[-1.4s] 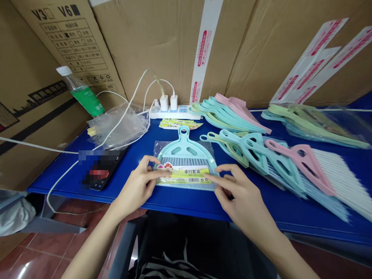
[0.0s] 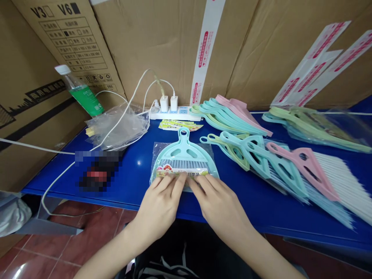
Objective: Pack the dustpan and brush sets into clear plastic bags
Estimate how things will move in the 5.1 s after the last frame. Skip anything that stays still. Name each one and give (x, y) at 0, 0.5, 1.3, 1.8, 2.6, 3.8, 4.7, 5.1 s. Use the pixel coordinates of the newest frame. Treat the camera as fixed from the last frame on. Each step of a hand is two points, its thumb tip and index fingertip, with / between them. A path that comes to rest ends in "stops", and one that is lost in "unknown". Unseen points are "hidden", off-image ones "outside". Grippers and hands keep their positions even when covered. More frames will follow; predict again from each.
left hand: (170, 188)/(186, 174) (160, 183)/(177, 172) (143, 178)/(158, 172) (144, 177)/(155, 174) (160, 184)/(168, 178) (153, 184)/(163, 180) stops
right hand: (202, 185)/(186, 178) (204, 186)/(188, 177) (218, 188)/(200, 177) (219, 185)/(202, 176) (210, 190)/(200, 175) (221, 189)/(206, 179) (222, 188)/(214, 190) (219, 189)/(210, 188)

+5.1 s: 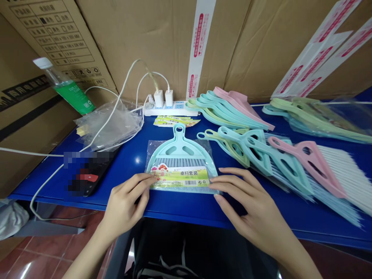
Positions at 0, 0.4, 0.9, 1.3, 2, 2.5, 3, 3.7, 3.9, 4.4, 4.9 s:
right hand: (216, 191)/(207, 189) (208, 194)/(199, 186) (183, 200)/(175, 186) (185, 200)/(176, 184) (200, 191)/(189, 185) (216, 182)/(201, 178) (213, 181)/(200, 173) (214, 179)/(205, 171) stops

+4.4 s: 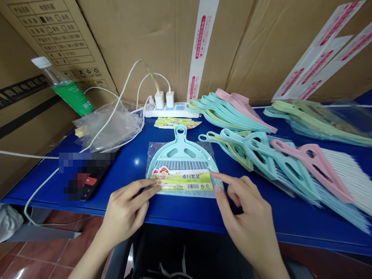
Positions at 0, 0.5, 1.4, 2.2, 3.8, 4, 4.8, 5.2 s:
light blue dustpan and brush set in clear bag: (181, 165) (181, 165) (180, 167) (199, 178) hidden hidden (351, 110) (351, 110)
left hand: (145, 193)/(160, 190) (145, 193)/(160, 190) (150, 187)/(153, 169) (149, 211)/(172, 212) (152, 200)/(160, 194) (151, 199)/(159, 193) (156, 197)/(166, 190) (200, 183)/(218, 180)
right hand: (218, 184)/(209, 175) (217, 184)/(208, 176) (212, 182)/(211, 161) (218, 191)/(252, 155) unknown

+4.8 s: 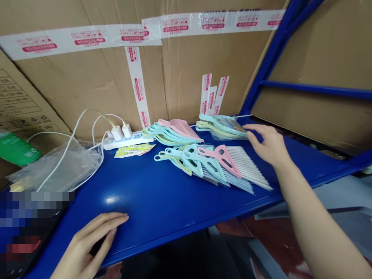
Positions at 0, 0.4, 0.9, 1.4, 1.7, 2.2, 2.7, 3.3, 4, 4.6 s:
pink dustpan: (181, 128) (181, 128) (181, 128) (184, 129) (186, 129) (178, 132) (167, 155) (146, 201) (145, 197) (141, 214)
pink brush with white bristles: (231, 160) (231, 160) (231, 161) (230, 160) (231, 160) (231, 160) (232, 162) (233, 160) (190, 183) (158, 199)
left hand: (116, 232)/(127, 221) (148, 202)/(164, 194) (173, 148)/(177, 146) (181, 135)/(182, 136) (180, 131)/(181, 133) (170, 140)/(168, 142) (152, 177)/(152, 178) (116, 225)/(125, 226) (115, 223)/(127, 215) (113, 222)/(124, 209)

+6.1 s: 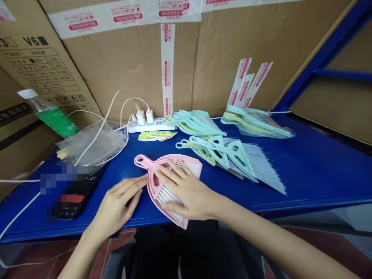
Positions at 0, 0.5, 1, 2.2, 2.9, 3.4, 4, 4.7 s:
pink dustpan: (170, 191) (168, 190) (169, 185) (171, 181) (172, 182) (172, 182) (172, 183) (170, 185)
left hand: (141, 192)/(153, 181) (138, 186)/(150, 176) (141, 169)/(152, 158) (143, 174)/(149, 159) (136, 170)/(145, 167) (136, 171)/(146, 169) (139, 173)/(146, 173) (137, 175)/(143, 174)
right hand: (160, 210)/(154, 173) (162, 207)/(151, 176) (166, 203)/(151, 173) (166, 202)/(153, 169) (169, 202)/(152, 175) (168, 202)/(152, 171) (169, 201)/(151, 178) (166, 204)/(148, 179)

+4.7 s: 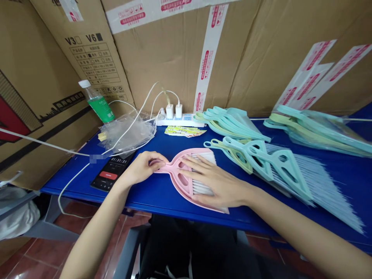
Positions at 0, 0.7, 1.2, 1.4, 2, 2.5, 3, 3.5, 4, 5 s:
pink dustpan: (196, 181) (190, 179) (189, 178) (190, 177) (189, 177) (189, 176) (189, 176) (189, 177) (188, 178) (195, 169)
pink brush with white bristles: (193, 177) (186, 172) (186, 172) (187, 172) (186, 172) (187, 173) (187, 173) (186, 172) (185, 173) (192, 165)
yellow-green paper label: (185, 132) (185, 132) (183, 131) (199, 140) (199, 175) (199, 175) (200, 176) (200, 176) (200, 176) (207, 167)
left hand: (165, 165)/(170, 165) (158, 161)/(164, 164) (158, 161)/(164, 164) (159, 160)/(164, 162) (160, 160)/(164, 162) (160, 160)/(165, 163) (160, 160)/(165, 162) (160, 160)/(166, 163) (159, 160)/(167, 162) (165, 158)/(169, 159)

